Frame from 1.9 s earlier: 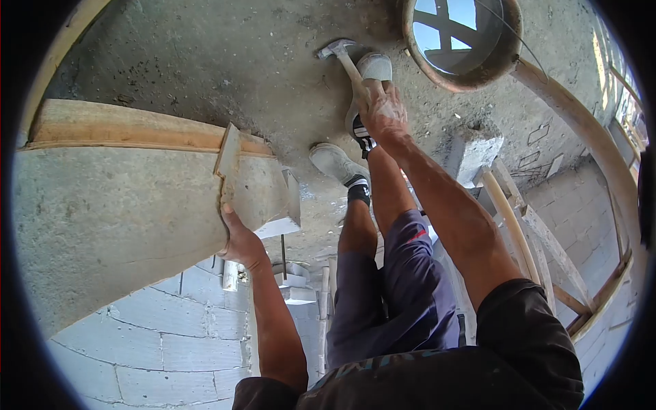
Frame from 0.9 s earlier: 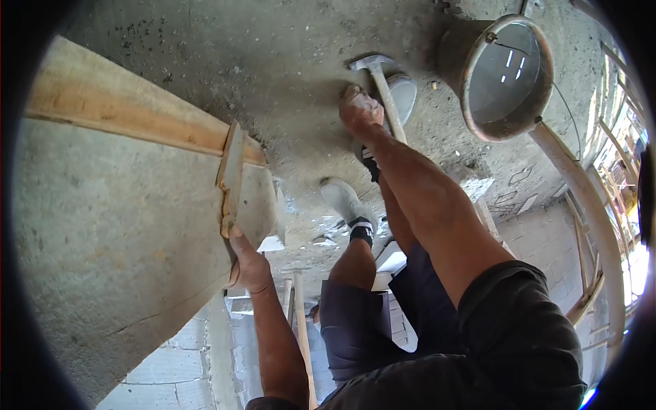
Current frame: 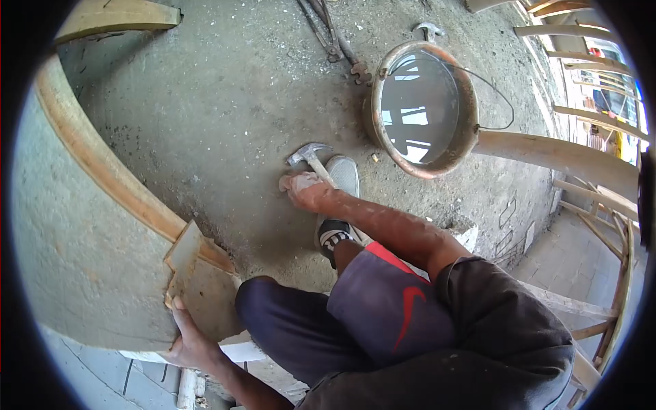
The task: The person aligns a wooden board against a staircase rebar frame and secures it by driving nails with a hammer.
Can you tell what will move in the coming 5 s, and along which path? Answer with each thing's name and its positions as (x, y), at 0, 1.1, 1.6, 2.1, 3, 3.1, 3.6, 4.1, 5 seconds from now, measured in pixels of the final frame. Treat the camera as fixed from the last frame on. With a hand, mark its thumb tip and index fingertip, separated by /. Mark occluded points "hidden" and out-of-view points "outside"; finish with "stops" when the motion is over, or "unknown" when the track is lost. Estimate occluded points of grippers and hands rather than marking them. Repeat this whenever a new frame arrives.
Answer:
claw hammer with wooden handle: (318, 167) (315, 172) (310, 161) (268, 160) (250, 218) (238, 219) (251, 218) (260, 198) (306, 247)
small metal nail: hidden (283, 194) (263, 190) (201, 229) (193, 231) (191, 232) (192, 231) hidden hidden
left hand: (173, 298)/(155, 306) (280, 205)/(269, 197) (270, 194)/(268, 199) (200, 240)/(207, 235) (189, 239)/(197, 236) (189, 237)/(197, 237) (190, 238)/(197, 243) (228, 322)/(200, 311) (179, 316)/(150, 317)
right hand: (291, 192)/(288, 189) (339, 202)/(346, 187) (328, 199)/(334, 189) (266, 215)/(281, 211) (258, 251)/(257, 237) (256, 249)/(260, 237) (255, 249)/(260, 240) (275, 230)/(280, 220) (345, 321)/(365, 307)

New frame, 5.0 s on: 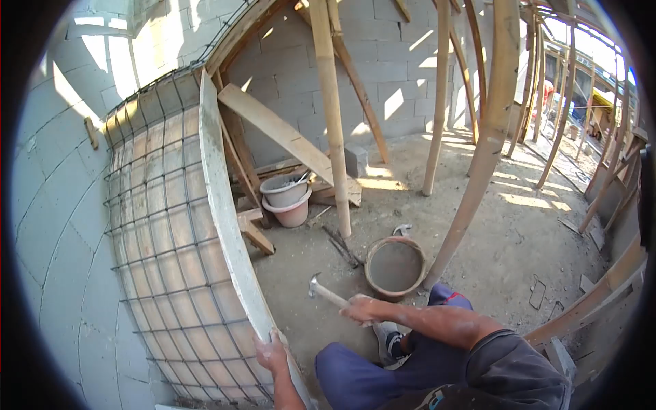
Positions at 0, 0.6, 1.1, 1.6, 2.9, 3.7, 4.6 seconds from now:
claw hammer with wooden handle: (329, 295) (325, 327) (321, 353) (312, 339) (310, 332) (302, 330) (315, 333)

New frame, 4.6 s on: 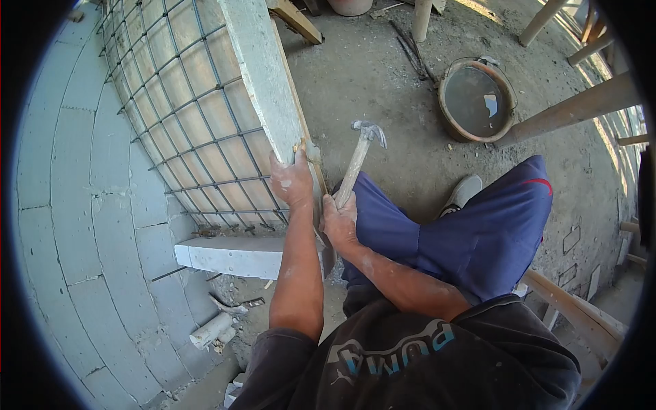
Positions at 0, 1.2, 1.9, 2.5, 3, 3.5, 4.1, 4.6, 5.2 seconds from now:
claw hammer with wooden handle: (358, 158) (326, 164) (334, 167) (355, 148) (339, 143) (336, 143) (336, 140) (333, 131) (344, 121)
right hand: (323, 200)/(330, 201) (314, 207)/(320, 202) (317, 206)/(322, 202) (367, 183)/(376, 181) (361, 174)/(367, 167) (365, 173)/(363, 166) (369, 160)/(366, 158) (372, 137)/(364, 133) (349, 157)/(357, 155)

